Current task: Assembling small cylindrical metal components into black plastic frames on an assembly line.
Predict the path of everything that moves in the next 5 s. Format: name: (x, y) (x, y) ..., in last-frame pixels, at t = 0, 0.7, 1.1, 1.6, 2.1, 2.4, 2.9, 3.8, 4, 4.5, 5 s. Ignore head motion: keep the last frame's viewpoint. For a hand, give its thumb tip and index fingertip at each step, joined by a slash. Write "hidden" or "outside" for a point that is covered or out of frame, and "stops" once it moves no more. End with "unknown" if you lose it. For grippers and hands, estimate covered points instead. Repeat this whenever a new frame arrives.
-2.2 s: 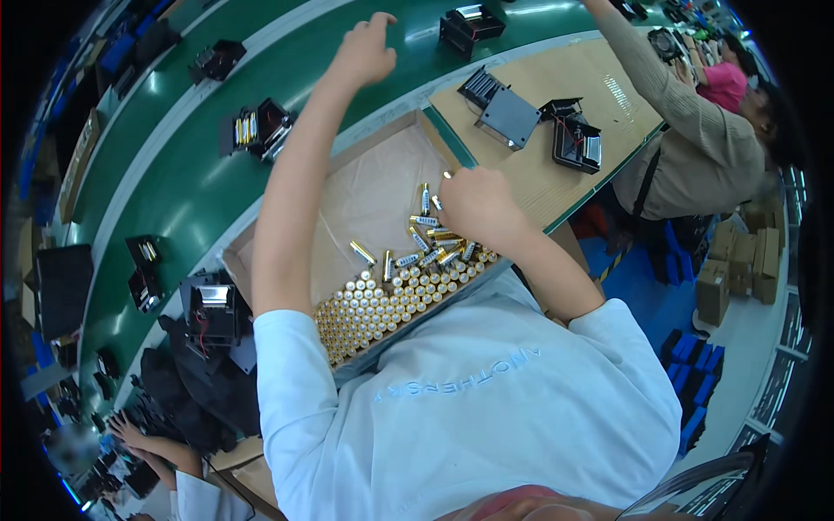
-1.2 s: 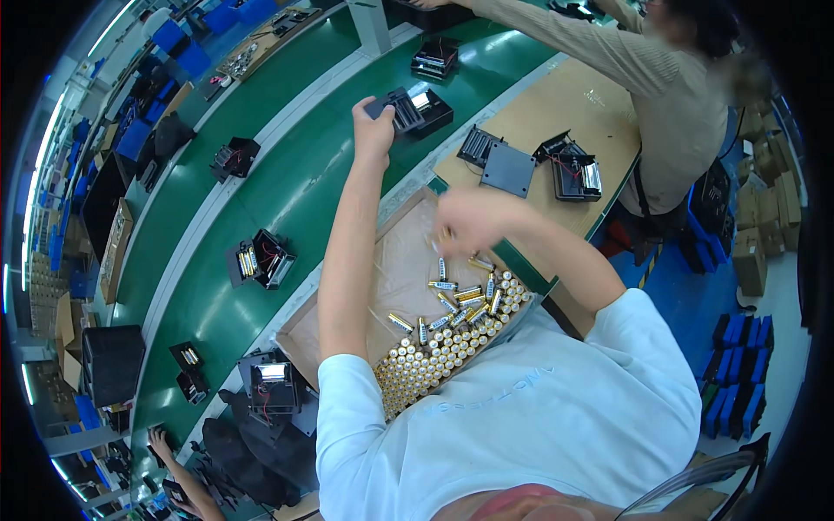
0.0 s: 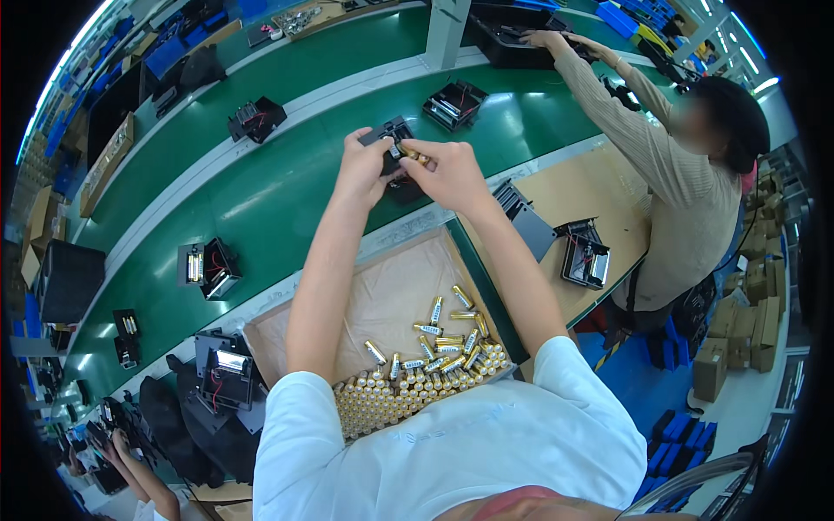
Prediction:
black plastic housing with battery holder: (396, 154) (382, 153) (367, 165) (165, 334) stops
black plastic housing with battery holder: (455, 106) (455, 106) (455, 106) (385, 142) (345, 204) (393, 197) (377, 205) (372, 187) (365, 187) (342, 188) (349, 188)
handful of gold AA batteries: (409, 152) (389, 140) (367, 154) (206, 255) (206, 255) (206, 255) (206, 255) (206, 255) (206, 255) (206, 255) hidden
handful of gold AA batteries: hidden hidden hidden hidden hidden hidden (491, 364) (438, 163) (417, 127) (402, 115) (407, 113)
left hand: (390, 136)/(372, 128) (393, 153)/(368, 123) (356, 147)/(341, 125) (377, 120)/(367, 111) (368, 140)/(362, 134) (393, 137)/(386, 123) (391, 140)/(387, 121) (383, 124)/(388, 120) (371, 111)/(390, 116) (364, 108)/(377, 114) (369, 119)/(366, 112)
right hand: (414, 157)/(413, 142) (401, 127)/(402, 115) (396, 116)/(402, 106) (422, 114)/(422, 108) (394, 176)/(388, 169) (459, 315)/(451, 307) (488, 373)/(491, 359) (411, 161)/(440, 171) (382, 117)/(420, 130) (382, 128)/(413, 138) (383, 127)/(410, 134)

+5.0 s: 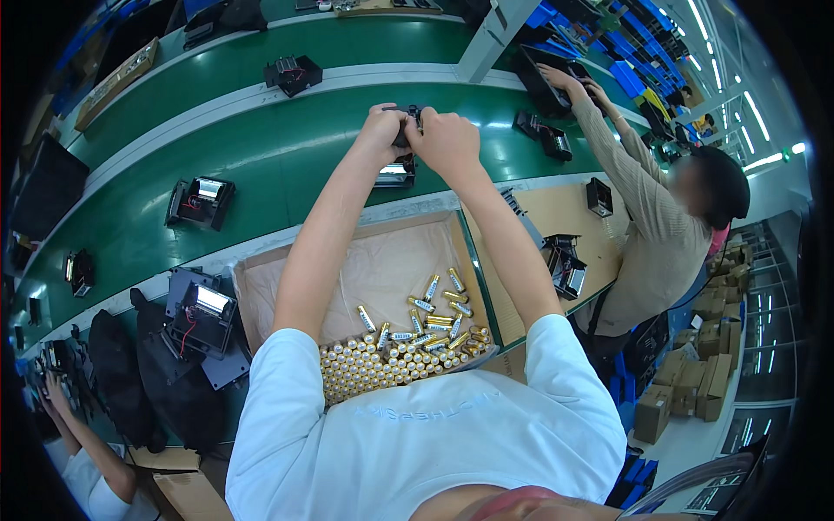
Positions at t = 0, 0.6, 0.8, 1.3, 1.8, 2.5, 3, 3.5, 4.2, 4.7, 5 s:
black plastic housing with battery holder: (403, 146) (407, 141) (407, 143) (411, 139) (257, 187) stops
black plastic housing with battery holder: (543, 135) (543, 135) (543, 135) (543, 135) (543, 135) (484, 145) (475, 152) (436, 144) (439, 149) (433, 148) (424, 163)
handful of gold AA batteries: (417, 125) (419, 134) (419, 129) (423, 129) (372, 138) (258, 173) stops
handful of gold AA batteries: hidden hidden hidden hidden (463, 288) (475, 268) (476, 134) (451, 144) (434, 136) (430, 137) (423, 143)
left hand: (402, 112)/(398, 107) (420, 121)/(412, 109) (423, 132)/(406, 107) (416, 121)/(402, 102) (382, 109)/(371, 89) (428, 137)/(431, 131) (441, 127)/(432, 128) (421, 121)/(408, 114) (437, 143)/(417, 114) (425, 139)/(414, 114) (407, 127)/(397, 113)
right hand: (416, 120)/(436, 133) (419, 88)/(429, 91) (425, 89)/(431, 91) (421, 120)/(429, 113) (468, 295)/(469, 291) (453, 279)/(458, 276) (455, 133)/(461, 145) (439, 139)/(437, 139) (436, 120)/(443, 114) (437, 131)/(444, 145) (436, 238)/(444, 232)

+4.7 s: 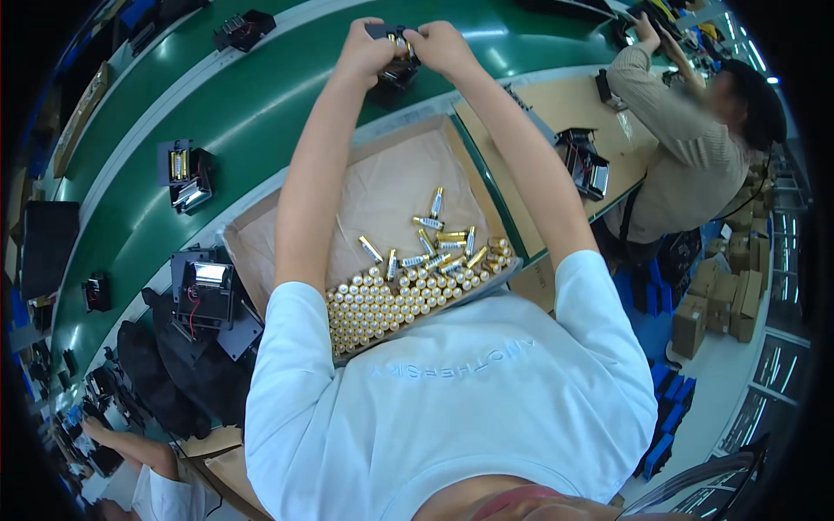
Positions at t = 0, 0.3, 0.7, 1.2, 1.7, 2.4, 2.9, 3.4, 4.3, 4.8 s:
black plastic housing with battery holder: (394, 57) (387, 74) (217, 158) stops
black plastic housing with battery holder: (534, 120) (534, 120) (534, 120) (522, 134) (488, 47) (417, 68) (428, 55) (420, 61) (411, 55) (413, 52)
handful of gold AA batteries: (400, 47) (348, 66) (208, 153) stops
handful of gold AA batteries: hidden hidden (471, 216) (567, 146) (597, 128) (541, 84) (461, 26) (438, 29) (425, 39) (424, 46)
left hand: (398, 50)/(380, 28) (374, 42)/(360, 32) (438, 61)/(434, 35) (486, 119)/(507, 105) (450, 32)/(471, 26) (389, 63)/(377, 54) (403, 43)/(400, 41) (381, 29)/(400, 41) (400, 42)/(383, 37) (419, 53)/(389, 35)
right hand: (409, 39)/(422, 52) (427, 153)/(436, 144) (460, 248)/(464, 235) (480, 178)/(478, 182) (527, 125)/(511, 129) (483, 95)/(473, 97) (432, 40)/(443, 47) (411, 38)/(415, 36) (428, 48)/(412, 37) (421, 31)/(392, 16)

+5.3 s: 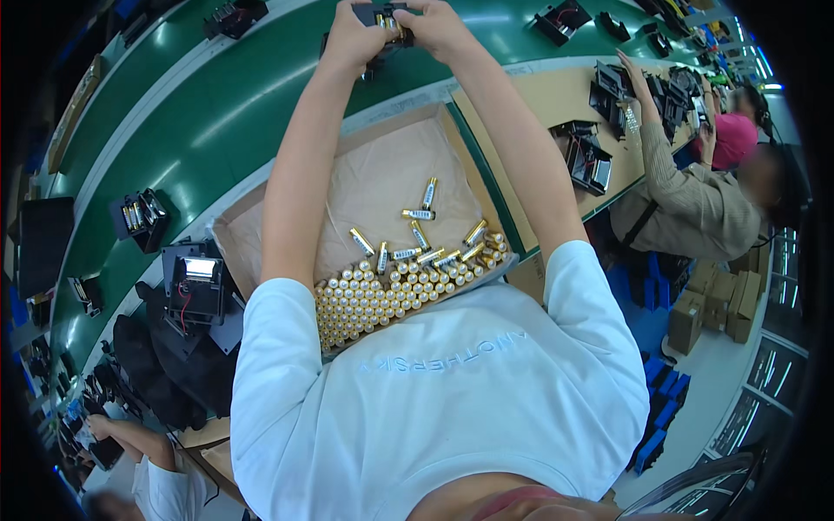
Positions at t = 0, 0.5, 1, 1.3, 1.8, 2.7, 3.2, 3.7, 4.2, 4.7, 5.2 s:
black plastic housing with battery holder: (380, 29) (356, 61) (101, 280) stops
black plastic housing with battery holder: (585, 159) (585, 159) (585, 159) (585, 159) (586, 156) (349, 44) (290, 61) (259, 79) (250, 106) (146, 186) (146, 186)
handful of gold AA batteries: (387, 22) (271, 78) (145, 196) (100, 274) stops
handful of gold AA batteries: hidden (422, 195) (416, 203) (414, 229) (458, 196) (303, 18) (208, 97) (218, 89) (233, 110) (134, 188) (134, 188)
left hand: (390, 28)/(370, 13) (346, 40)/(330, 29) (346, 36)/(332, 22) (416, 40)/(422, 19) (549, 113)/(560, 112) (336, 13)/(334, 15) (298, 26)/(284, 24) (309, 40)/(286, 25) (271, 49)/(263, 41) (340, 5)/outside (379, 21)/(362, 3)
right hand: (392, 21)/(393, 18) (424, 193)/(442, 191) (420, 215)/(436, 203) (412, 237)/(432, 221) (443, 210)/(448, 206) (353, 19)/(366, 26) (329, 45)/(312, 23) (302, 16)/(307, 21) (324, 91)/(318, 71) (424, 285)/(427, 265) (411, 293)/(419, 274)

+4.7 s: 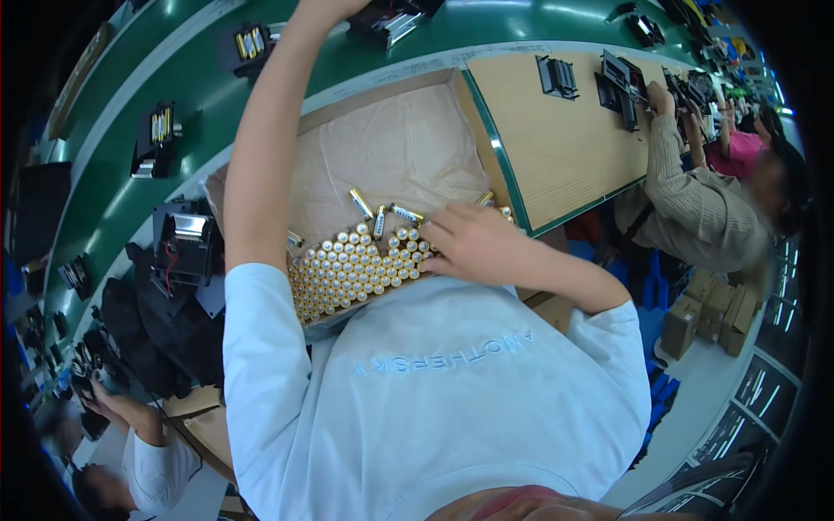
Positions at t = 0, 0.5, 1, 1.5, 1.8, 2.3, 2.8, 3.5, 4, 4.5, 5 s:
black plastic housing with battery holder: (394, 18) (394, 18) outside (388, 2) outside outside outside (325, 31) stops
black plastic housing with battery holder: (186, 247) (186, 247) (186, 247) (186, 247) (186, 247) (186, 247) (186, 247) (186, 247) (186, 247) (185, 246) (169, 85)
handful of gold AA batteries: (431, 234) (422, 234) (411, 235) (417, 3) outside (399, 4) (412, 6) (313, 19) hidden hidden hidden
handful of gold AA batteries: hidden hidden hidden hidden hidden hidden hidden (400, 82) (408, 124) (375, 183) (364, 76)
left hand: outside outside outside outside outside outside (418, 15)/outside (270, 14)/(253, 8) (181, 290)/(154, 237) (156, 290)/(152, 277) (144, 97)/(133, 72)
right hand: (434, 253)/(440, 232) (420, 261)/(430, 241) (417, 255)/(426, 237) outside outside/(412, 3) outside outside (353, 62)/(375, 59) (358, 126)/(372, 118) (356, 186)/(382, 169) (339, 68)/(356, 74)

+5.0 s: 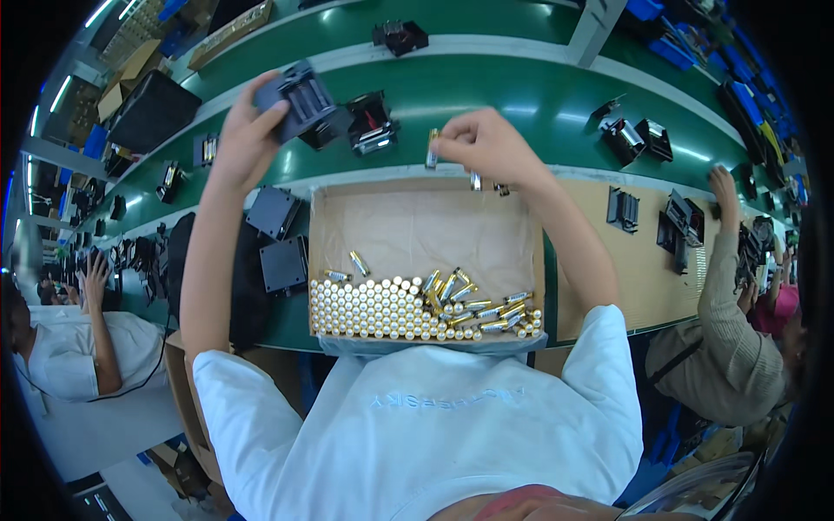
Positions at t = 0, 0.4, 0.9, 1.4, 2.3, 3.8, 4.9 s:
black plastic housing with battery holder: (304, 104) (463, 79) (487, 84) (451, 99) (415, 91) (348, 102) (348, 102)
black plastic housing with battery holder: (631, 135) (631, 135) (631, 135) (631, 135) hidden (479, 117) (516, 112)
handful of gold AA batteries: (456, 163) (490, 87) (501, 86) (427, 72) (413, 76) (339, 98) (339, 98)
handful of gold AA batteries: hidden hidden hidden hidden hidden (453, 276) (525, 113)
left hand: (281, 103)/(278, 77) (451, 50)/(451, 41) (479, 56)/(475, 57) (444, 67)/(446, 68) (433, 82)/(415, 63) (457, 91)/(454, 81) (498, 86)/(492, 85)
right hand: (437, 150)/(449, 160) (468, 61)/(477, 67) (487, 67)/(495, 76) (441, 55)/(455, 53) (429, 51)/(449, 64) (468, 277)/(464, 265) (496, 116)/(516, 121)

